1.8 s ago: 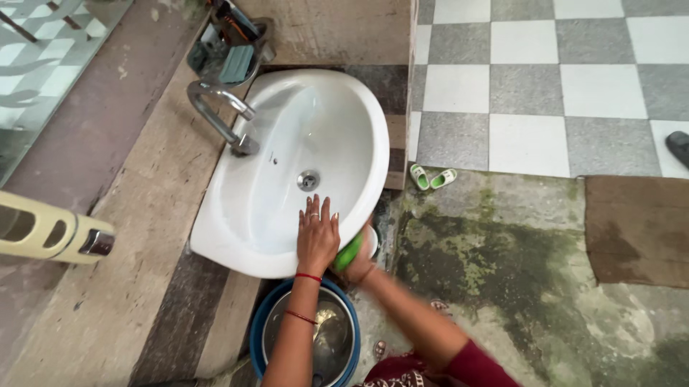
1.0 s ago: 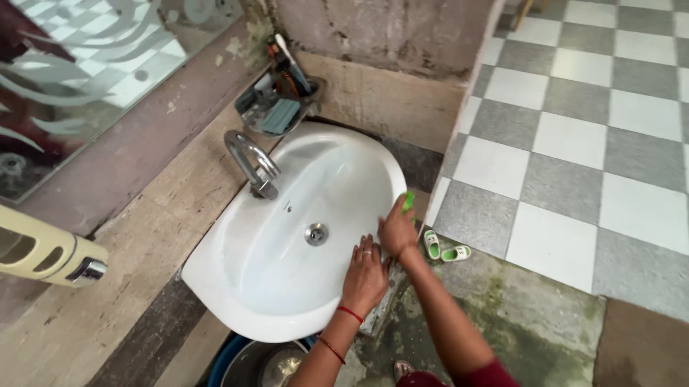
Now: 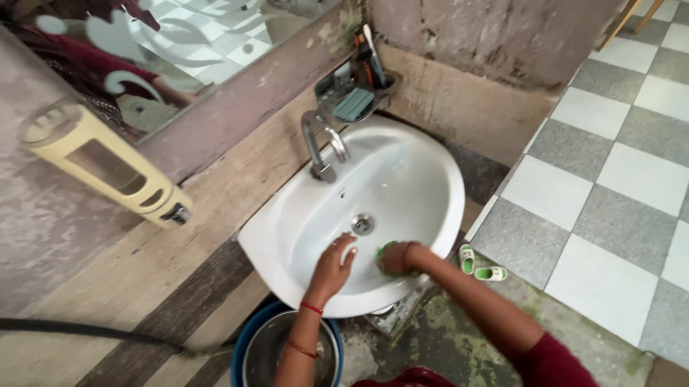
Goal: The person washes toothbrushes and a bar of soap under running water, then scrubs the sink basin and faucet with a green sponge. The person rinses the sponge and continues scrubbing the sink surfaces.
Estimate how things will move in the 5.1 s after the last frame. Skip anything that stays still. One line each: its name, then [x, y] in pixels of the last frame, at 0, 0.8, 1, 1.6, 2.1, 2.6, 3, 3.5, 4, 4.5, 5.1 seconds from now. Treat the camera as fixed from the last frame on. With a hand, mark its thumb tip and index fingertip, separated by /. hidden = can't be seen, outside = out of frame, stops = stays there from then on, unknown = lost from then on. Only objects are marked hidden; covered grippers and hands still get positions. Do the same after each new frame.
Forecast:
green scrubbing sponge: [384, 258] [401, 223] [353, 251] [355, 231] [327, 248] [323, 255] [357, 227] [368, 203] [372, 212] [392, 220] [365, 217]
left hand: [353, 251]/[353, 239] [291, 248]/[288, 230] [286, 242]/[285, 227] [284, 242]/[285, 231] stops
right hand: [389, 262]/[395, 265] [376, 254]/[378, 250] [354, 268]/[355, 262] [348, 253]/[352, 244] [334, 263]/[332, 252] [336, 252]/[337, 250] [366, 215]/[367, 215] [368, 206]/[368, 205] [374, 203]/[376, 204] [383, 202]/[384, 201] [370, 196]/[373, 193]

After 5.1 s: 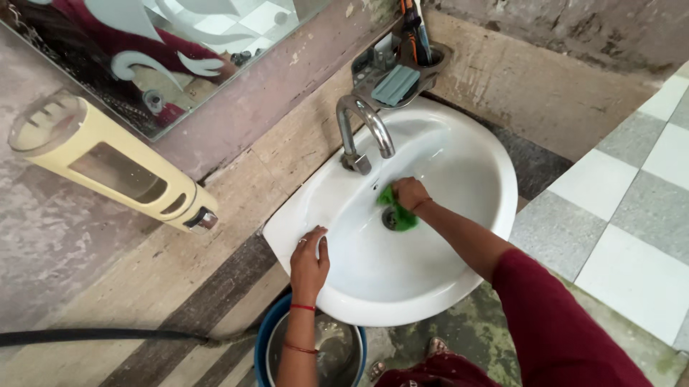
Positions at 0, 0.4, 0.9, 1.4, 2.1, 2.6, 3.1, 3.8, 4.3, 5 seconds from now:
green scrubbing sponge: [396, 209] [377, 212] [377, 198] [378, 187] [363, 173] [374, 181] [371, 179] [368, 176] [372, 193] [319, 155]
right hand: [404, 186]/[407, 184] [388, 196]/[391, 195] [384, 204]/[381, 195] [374, 184]/[379, 183] [367, 171]/[376, 159] [369, 173]/[379, 167] [365, 174]/[373, 163] [354, 173]/[376, 159] [362, 180]/[378, 173] [334, 173]/[332, 165]

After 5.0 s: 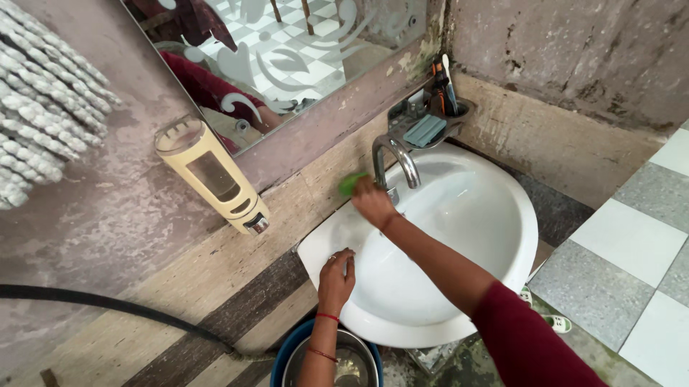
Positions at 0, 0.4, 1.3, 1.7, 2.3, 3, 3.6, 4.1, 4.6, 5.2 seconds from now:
green scrubbing sponge: [352, 184] [380, 189] [375, 230] [394, 189] [414, 250] [402, 206] [393, 204] [396, 204] [388, 210] [369, 237]
left hand: [349, 259]/[351, 253] [348, 260]/[351, 254] [350, 260]/[352, 254] [348, 259]/[350, 254] [388, 249]/[387, 228] [377, 215]/[382, 210] [368, 207]/[376, 204] [368, 205]/[374, 202] [369, 205]/[374, 200] [342, 214]/[346, 211]
right hand: [364, 200]/[363, 194] [362, 200]/[366, 197] [391, 227]/[381, 222] [397, 188]/[390, 185] [410, 237]/[400, 237] [414, 194]/[405, 190] [404, 177]/[402, 175] [404, 204]/[395, 187] [385, 200]/[400, 200] [383, 227]/[378, 219]

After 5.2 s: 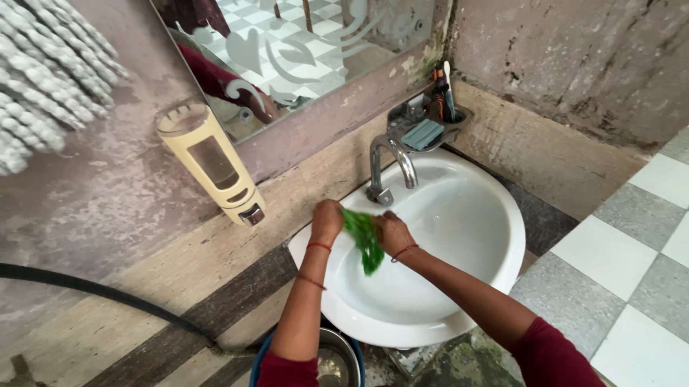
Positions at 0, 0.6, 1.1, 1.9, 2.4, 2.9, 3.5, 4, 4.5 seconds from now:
green scrubbing sponge: [363, 236] [356, 204] [369, 180] [364, 183] [356, 197] [368, 190] [438, 166] [428, 162] [465, 165]
left hand: [338, 212]/[341, 208] [359, 210]/[361, 201] [362, 184]/[362, 167] [365, 204]/[362, 191] [335, 206]/[336, 207] [343, 210]/[351, 204] [354, 225]/[358, 215] [342, 245]/[344, 233] [342, 245]/[343, 234]
right hand: [378, 227]/[373, 219] [406, 205]/[403, 201] [383, 172]/[376, 168] [379, 172]/[374, 164] [387, 168]/[380, 165] [399, 165]/[399, 164] [456, 167]/[455, 162] [420, 175]/[412, 163] [460, 182]/[448, 169]

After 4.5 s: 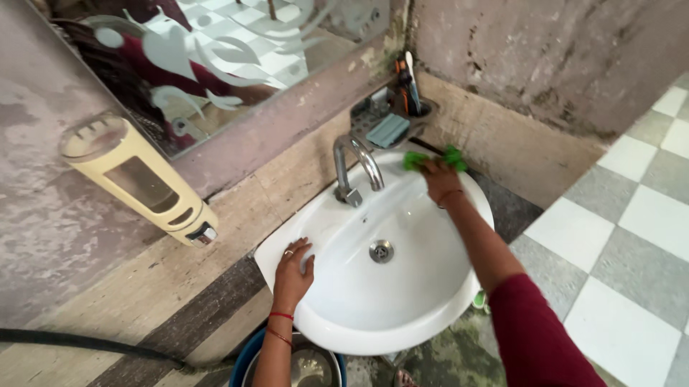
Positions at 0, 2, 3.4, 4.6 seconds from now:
green scrubbing sponge: [434, 160] [430, 304] [399, 219] [397, 232]
right hand: [430, 178]/[416, 165] [428, 326]/[421, 318] [398, 239]/[405, 235] [394, 244]/[394, 244]

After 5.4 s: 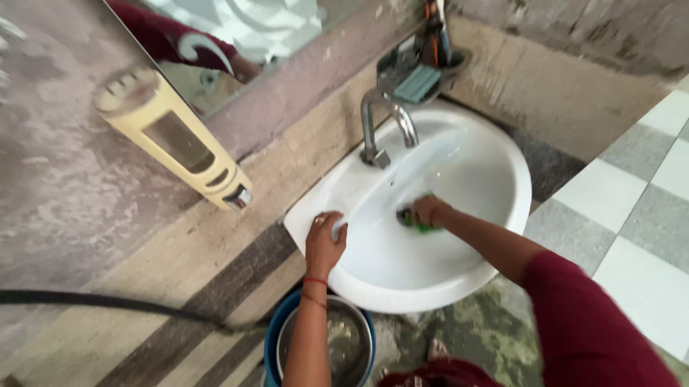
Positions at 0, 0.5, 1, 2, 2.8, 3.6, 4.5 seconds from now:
green scrubbing sponge: [420, 220] [437, 222] [433, 202] [416, 204] [430, 219] [419, 201] [425, 208]
right hand: [417, 220]/[418, 217] [438, 210]/[430, 212] [431, 208]/[439, 204] [414, 212]/[416, 205] [418, 218]/[416, 211] stops

